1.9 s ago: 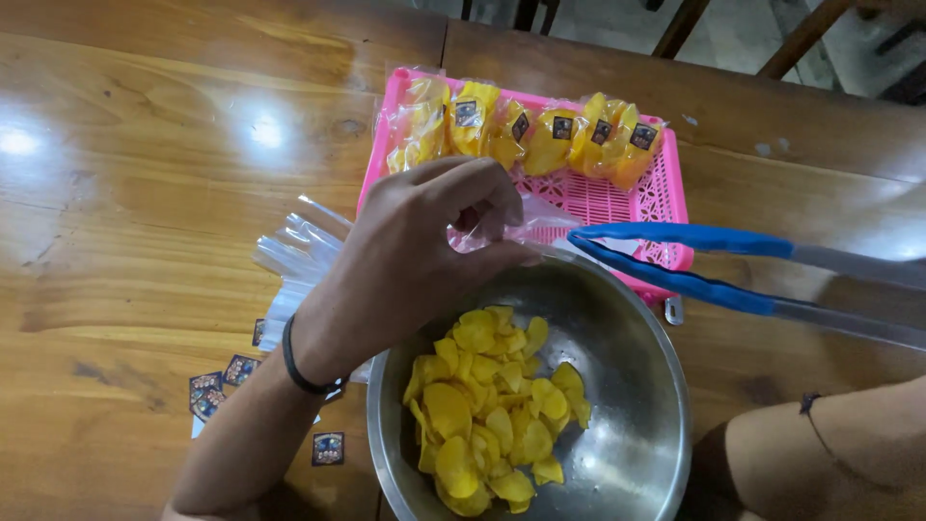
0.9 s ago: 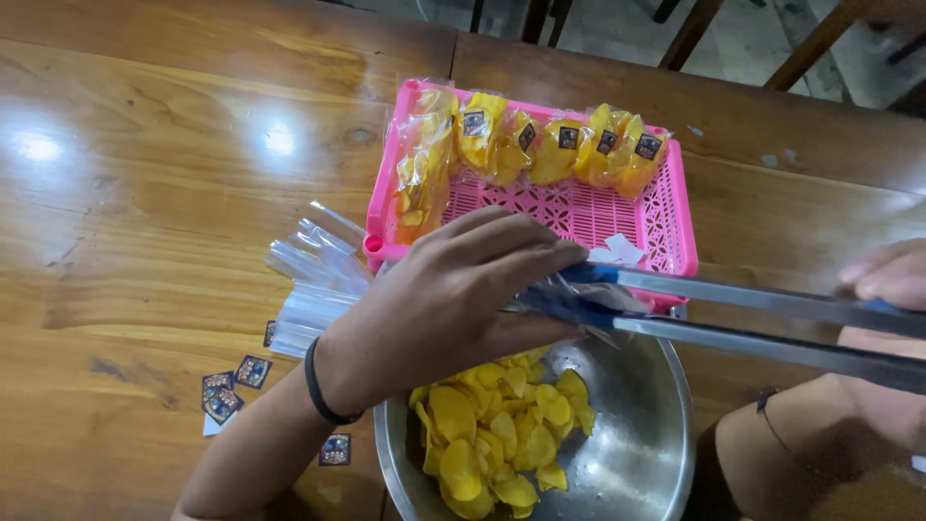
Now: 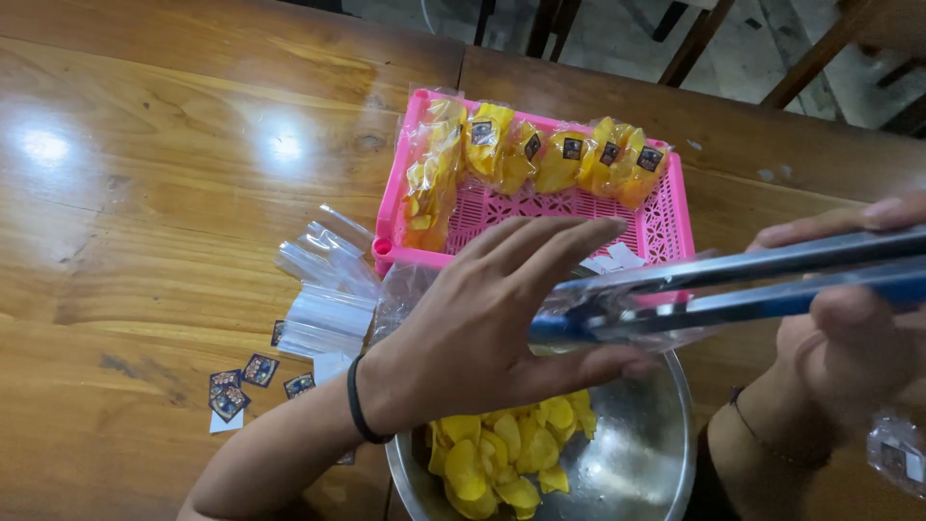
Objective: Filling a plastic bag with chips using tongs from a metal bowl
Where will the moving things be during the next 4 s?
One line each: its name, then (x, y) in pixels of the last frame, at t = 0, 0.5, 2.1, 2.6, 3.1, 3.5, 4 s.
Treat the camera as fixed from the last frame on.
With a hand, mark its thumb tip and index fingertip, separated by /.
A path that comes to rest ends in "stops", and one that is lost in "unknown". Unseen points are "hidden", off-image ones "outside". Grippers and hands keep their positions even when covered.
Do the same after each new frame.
blue-tipped metal tongs: (752, 287) (779, 263) hidden hidden hidden (639, 308) (732, 311)
clear plastic bag: (615, 307) (647, 282) (612, 263) (570, 228) (324, 107) (356, 117) (441, 116)
left hand: (632, 378)/(619, 232) (552, 301)/(598, 227) (495, 290)/(559, 211) (488, 264)/(510, 179) (395, 148)/(335, 104) (421, 164)/(356, 93) (463, 193)/(415, 125)
right hand: (832, 291)/(869, 213) (924, 237)/(914, 194) unknown

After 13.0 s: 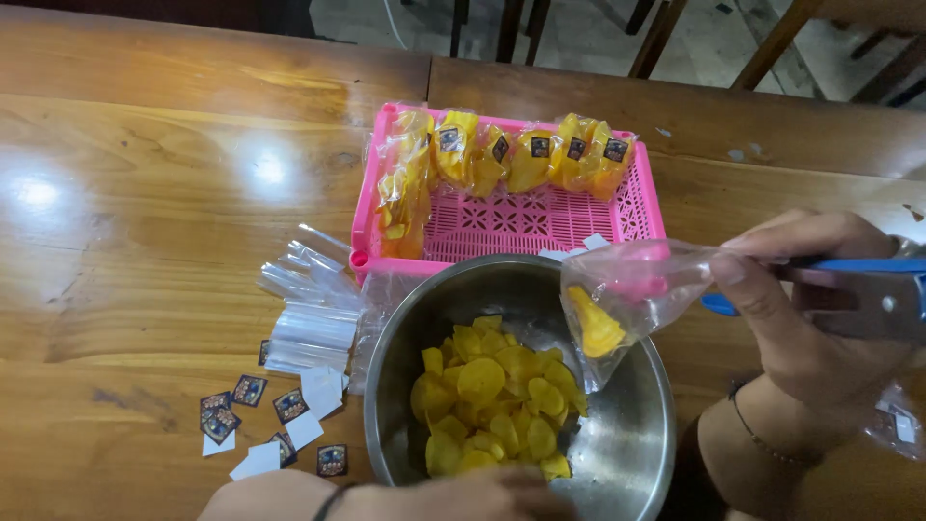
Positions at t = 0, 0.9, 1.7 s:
blue-tipped metal tongs: (846, 289) (821, 305) (859, 285)
clear plastic bag: (629, 297) (637, 322) (593, 257)
yellow chip: (596, 324) (600, 357) (515, 313)
right hand: (723, 252)/(751, 255) (737, 278)/(780, 284) (680, 273)/(770, 235)

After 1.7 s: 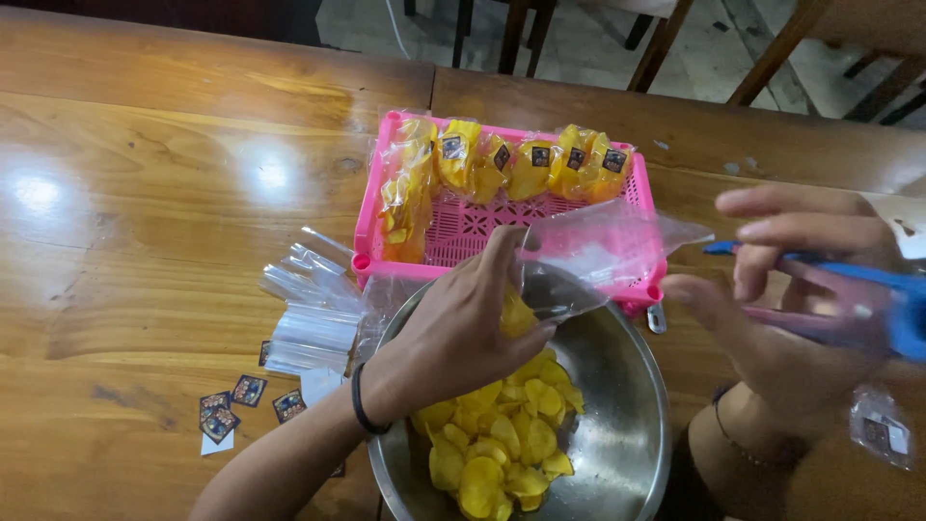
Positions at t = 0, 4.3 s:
clear plastic bag: (593, 260) (544, 257)
left hand: (549, 331)/(532, 245) (476, 282)/(492, 204)

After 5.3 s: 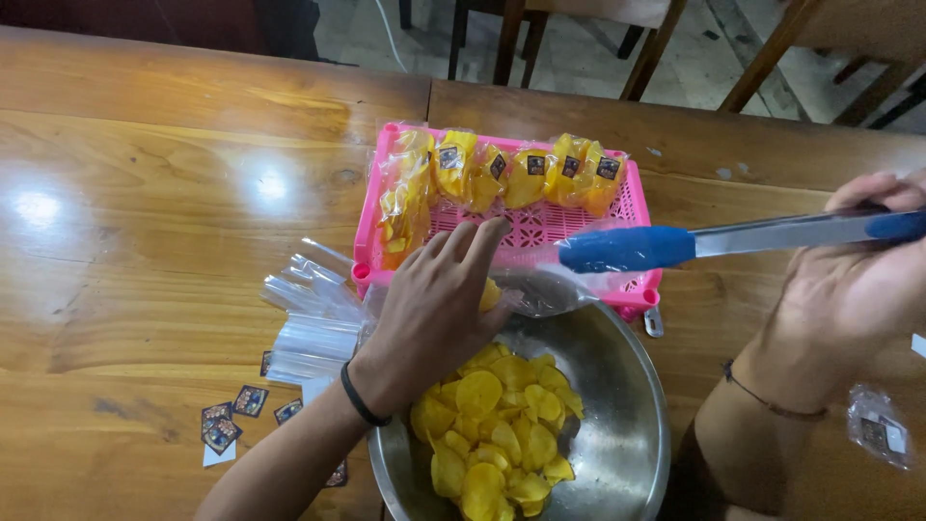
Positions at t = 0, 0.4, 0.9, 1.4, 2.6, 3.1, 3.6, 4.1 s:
blue-tipped metal tongs: (774, 236) (773, 252) (753, 243) (742, 261) (713, 258) (787, 236) (723, 263) (633, 217)
clear plastic bag: (550, 272) (557, 292) (573, 285) (577, 282) (580, 285) (553, 276) (484, 138) (536, 168)
yellow chip: (489, 297) (492, 300) (497, 308) (502, 309) hidden (483, 298) (413, 230) (440, 252)
left hand: (513, 300)/(506, 223) (519, 311)/(512, 236) (522, 321)/(524, 245) (518, 322)/(526, 249) (519, 328)/(527, 250) (491, 309)/(492, 266) (469, 240)/(424, 184) (501, 271)/(462, 200)
right hand: outside outside/(925, 215) outside/(921, 210) outside/(919, 205) (788, 237)/(811, 202) (905, 250)/(898, 243) (746, 235)/(766, 195) (592, 261)/(597, 236)

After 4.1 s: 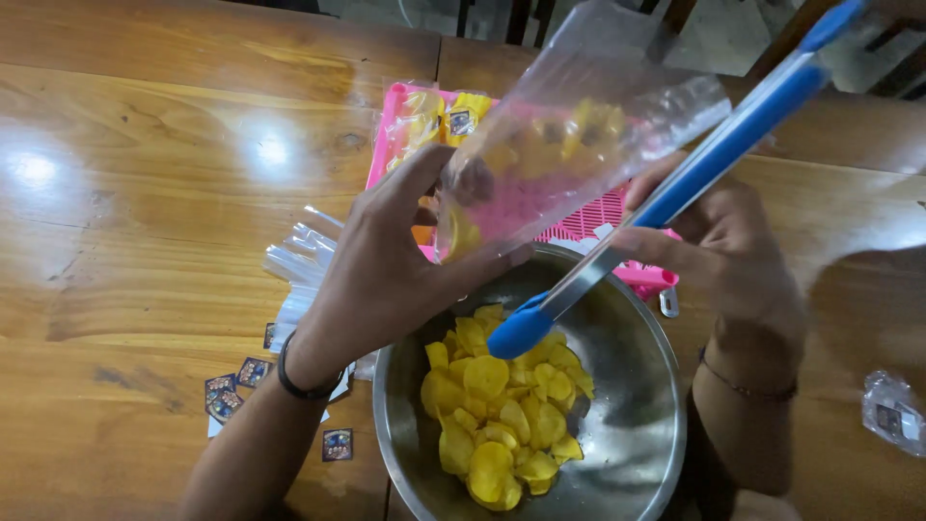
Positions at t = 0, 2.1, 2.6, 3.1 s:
blue-tipped metal tongs: (673, 195) hidden hidden (800, 288)
clear plastic bag: (572, 137) (567, 288) (569, 280) (419, 96)
yellow chip: (459, 232) (475, 279) hidden hidden
round yellow chip: (485, 378) (607, 271) (517, 279) (431, 212)
left hand: (527, 255)/(484, 172) (498, 319)/(514, 242) (513, 325)/(537, 236) (465, 182)/(454, 151)

